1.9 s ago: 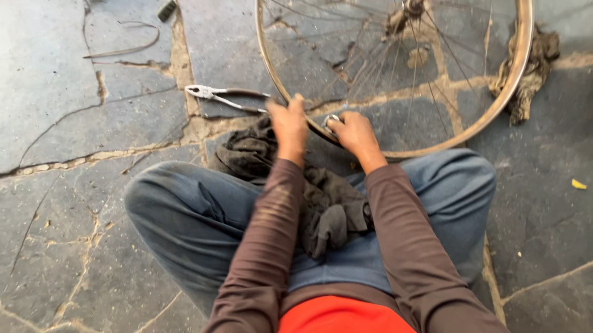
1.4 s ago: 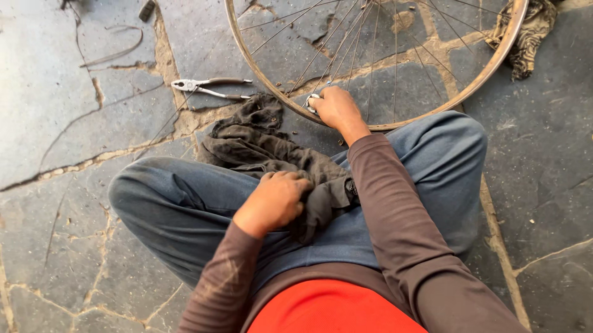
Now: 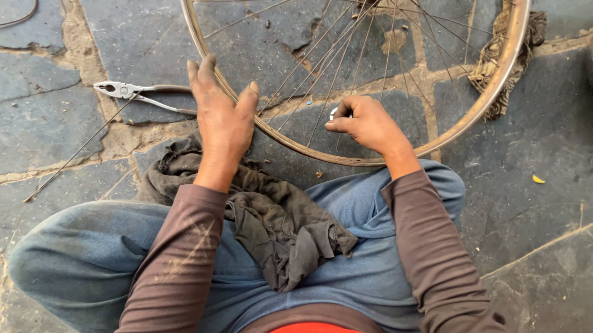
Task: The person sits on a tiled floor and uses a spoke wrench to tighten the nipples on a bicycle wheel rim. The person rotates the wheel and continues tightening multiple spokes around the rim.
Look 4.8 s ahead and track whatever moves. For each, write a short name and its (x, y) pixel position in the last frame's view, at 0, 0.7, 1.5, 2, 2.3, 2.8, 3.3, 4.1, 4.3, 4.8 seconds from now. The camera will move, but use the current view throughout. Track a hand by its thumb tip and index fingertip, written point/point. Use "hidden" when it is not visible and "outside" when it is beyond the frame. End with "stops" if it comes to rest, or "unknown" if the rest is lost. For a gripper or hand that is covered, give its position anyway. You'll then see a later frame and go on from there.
spoked bicycle wheel: (357, 32) (357, 17) outside outside outside outside outside outside outside outside
round metal spoke wrench: (335, 115) (335, 110) (333, 104) (316, 88) (328, 76) (326, 78) (326, 88) (317, 108) stops
left hand: (259, 88)/(219, 59) (248, 87)/(192, 58) (255, 85)/(248, 88) (232, 79)/(224, 79) (251, 95)/(249, 98) (259, 99)/(252, 101) (258, 99)/(253, 103) (293, 109)/(288, 115) (293, 109)/(290, 114) (293, 108)/(284, 110)
right hand: (330, 124)/(339, 123) (328, 116)/(337, 116) (323, 112)/(334, 110) (306, 98)/(316, 94) (318, 77)/(321, 81) (332, 75)/(331, 64) (327, 79)/(320, 75) (318, 99)/(313, 101) (317, 103)/(317, 105) (312, 103)/(315, 103)

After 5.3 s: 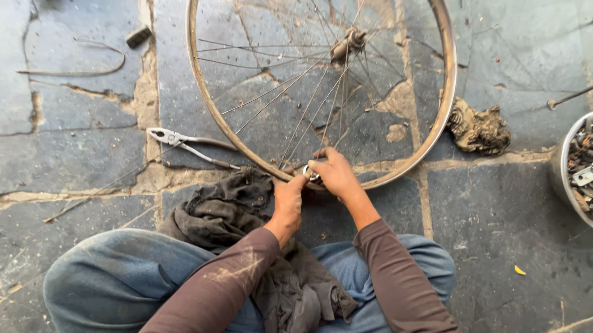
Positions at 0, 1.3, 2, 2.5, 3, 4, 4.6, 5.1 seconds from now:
spoked bicycle wheel: (327, 56) (346, 52) (340, 46) (333, 60) (330, 55) (335, 50) stops
round metal spoke wrench: (311, 171) (332, 152) (333, 153) (318, 157) stops
metal pliers: (189, 144) (202, 136) (344, 104) (390, 133) (383, 134) (362, 157) (377, 133) (347, 168)
left hand: (304, 173)/(293, 166) (323, 154)/(326, 151) (331, 153)/(327, 156) (312, 161)/(310, 163) (311, 161)/(312, 166) (310, 159)/(309, 164) (311, 159)/(311, 167) (310, 158)/(308, 162)
right hand: (311, 163)/(317, 156) (230, 173)/(227, 132) (371, 141)/(350, 125) (381, 172)/(388, 144) (378, 176)/(381, 157) (374, 182)/(376, 154) (377, 174)/(380, 153) (365, 196)/(358, 170)

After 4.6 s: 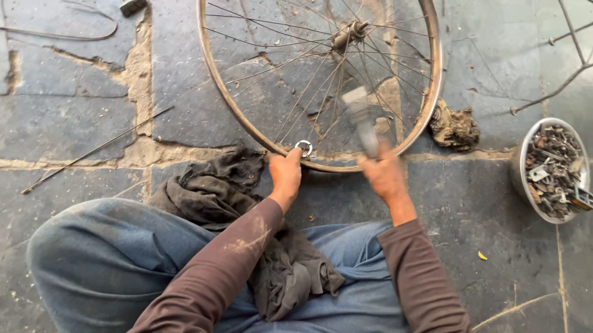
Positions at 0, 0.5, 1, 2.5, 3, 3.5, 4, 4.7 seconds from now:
spoked bicycle wheel: (324, 46) (326, 45) (323, 46) (325, 56) (332, 55) (327, 54) (322, 53) (320, 60)
round metal spoke wrench: (303, 148) (303, 148) (300, 147) (295, 144) (295, 141) (295, 139) (291, 144) (287, 146)
metal pliers: (363, 125) (331, 156) (359, 170) hidden (394, 263) stops
left hand: (297, 149)/(297, 157) (297, 147)/(295, 151) (294, 148)/(294, 160) (286, 139)/(289, 145) (284, 126)/(290, 137) (293, 136)/(298, 143) (288, 135)/(292, 140) (276, 137)/(283, 138)
right hand: (361, 164)/(364, 146) (349, 185)/(343, 160) (363, 176)/(364, 164) (298, 141)/(301, 127) (294, 127)/(308, 123) (293, 127)/(295, 125) (289, 131)/(295, 126) (292, 149)/(284, 131)

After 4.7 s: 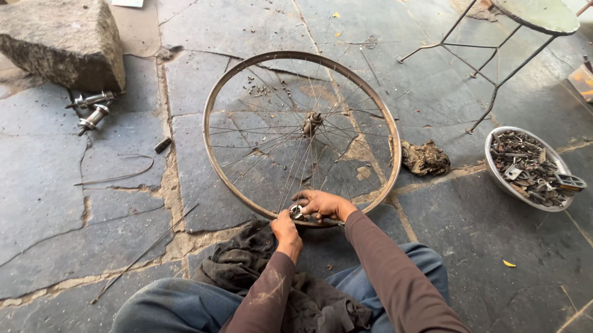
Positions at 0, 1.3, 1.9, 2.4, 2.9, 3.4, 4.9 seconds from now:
right hand: (302, 213)/(291, 200) (295, 207)/(293, 195) (305, 210)/(294, 194) (303, 210)/(300, 190) (305, 206)/(296, 194) (304, 208)/(297, 192) (296, 205)/(292, 195)

